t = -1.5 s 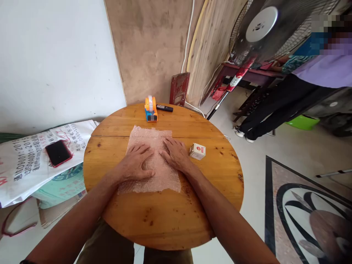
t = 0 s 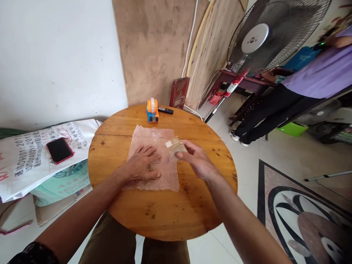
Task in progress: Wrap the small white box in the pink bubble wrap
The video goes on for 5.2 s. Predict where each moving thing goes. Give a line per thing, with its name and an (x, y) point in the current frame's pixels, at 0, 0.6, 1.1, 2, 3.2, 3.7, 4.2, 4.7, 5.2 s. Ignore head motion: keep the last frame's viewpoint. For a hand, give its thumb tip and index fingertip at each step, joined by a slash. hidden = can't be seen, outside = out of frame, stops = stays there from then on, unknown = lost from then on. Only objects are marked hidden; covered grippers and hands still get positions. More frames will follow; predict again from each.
small white box: (175, 147) (160, 147) (156, 154) stops
pink bubble wrap sheet: (153, 158) (153, 158) (153, 158) (153, 158) (153, 158) (154, 162) (155, 149) stops
left hand: (159, 175)/(163, 158) (143, 155)/(150, 150) (143, 156)/(149, 150) (143, 156)/(150, 149) (143, 187)/(149, 177) (144, 182)/(146, 186) (147, 150)/(147, 150) (149, 149)/(149, 150) (156, 152)/(154, 151)
right hand: (176, 154)/(173, 145) (159, 152)/(161, 147) (158, 161)/(155, 147) (157, 163)/(154, 146) (158, 165)/(153, 147) (156, 163)/(153, 145) (169, 137)/(164, 134) (162, 151)/(162, 145) (163, 150)/(163, 147)

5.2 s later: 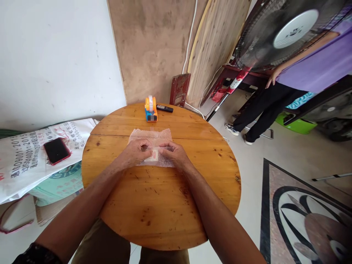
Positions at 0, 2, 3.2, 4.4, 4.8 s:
small white box: (152, 155) (148, 153) (152, 159) (161, 157) (156, 156)
pink bubble wrap sheet: (151, 149) (149, 147) (154, 147) (161, 149) (156, 146)
left hand: (153, 152)/(150, 152) (138, 154)/(130, 154) (147, 157)/(153, 159) stops
right hand: (160, 150)/(160, 147) (154, 158)/(147, 156) (159, 157)/(153, 137) (168, 155)/(166, 150) (155, 149)/(155, 146)

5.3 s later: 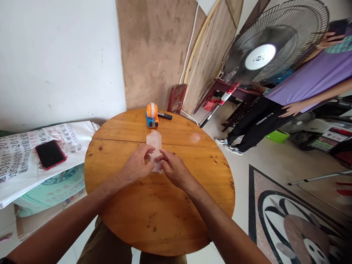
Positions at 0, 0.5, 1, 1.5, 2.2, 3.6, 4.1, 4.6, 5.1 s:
left hand: (151, 161)/(155, 152) (156, 161)/(155, 160) (154, 162)/(155, 158) (156, 161)/(155, 156) (156, 162)/(161, 155) stops
right hand: (164, 163)/(156, 150) (166, 160)/(155, 149) (158, 139)/(160, 142) (156, 138)/(156, 144) (161, 139)/(155, 137) (152, 138)/(154, 138) (154, 140)/(159, 139) (154, 139)/(157, 139) (154, 136)/(155, 137)

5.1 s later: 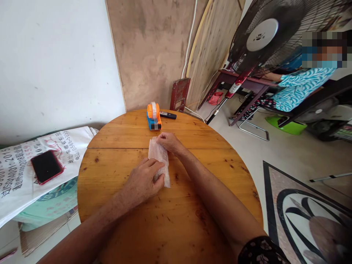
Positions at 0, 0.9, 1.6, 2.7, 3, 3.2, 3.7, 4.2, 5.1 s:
small white box: hidden (160, 173) (161, 182) (165, 184) (165, 181) (164, 176) (165, 177) (168, 184) (164, 182)
pink bubble wrap sheet: (159, 159) (161, 163) (160, 181) (165, 180) (165, 178) (163, 173) (165, 174) (168, 182) (163, 181)
left hand: (160, 173)/(166, 167) (158, 173)/(156, 167) (160, 173)/(156, 174) (167, 172)/(165, 175) (167, 168)/(164, 173) (164, 164)/(161, 171) (171, 174)/(174, 163) (173, 185)/(174, 170) (167, 175)/(169, 171)
right hand: (157, 141)/(158, 142) (161, 141)/(164, 145) (163, 181)/(159, 185) (171, 161)/(173, 167) (172, 166)/(169, 162) (165, 184)/(166, 153) (171, 174)/(171, 148) (173, 162)/(172, 149) (169, 170)/(165, 166)

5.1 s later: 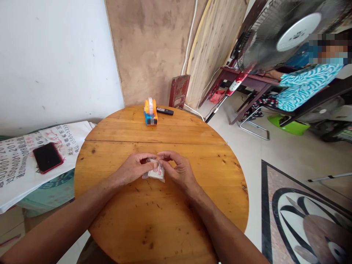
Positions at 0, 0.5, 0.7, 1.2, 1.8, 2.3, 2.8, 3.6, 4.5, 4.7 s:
left hand: (159, 165)/(161, 162) (153, 164)/(157, 160) (153, 161)/(156, 160) (153, 160)/(155, 159) stops
right hand: (161, 160)/(157, 157) (161, 161)/(155, 160) (158, 163)/(155, 164) (159, 165)/(153, 165) (157, 173)/(158, 151) (155, 173)/(155, 153) (158, 165)/(155, 164) (161, 155)/(158, 160) (158, 163)/(153, 164) (160, 163)/(154, 164)

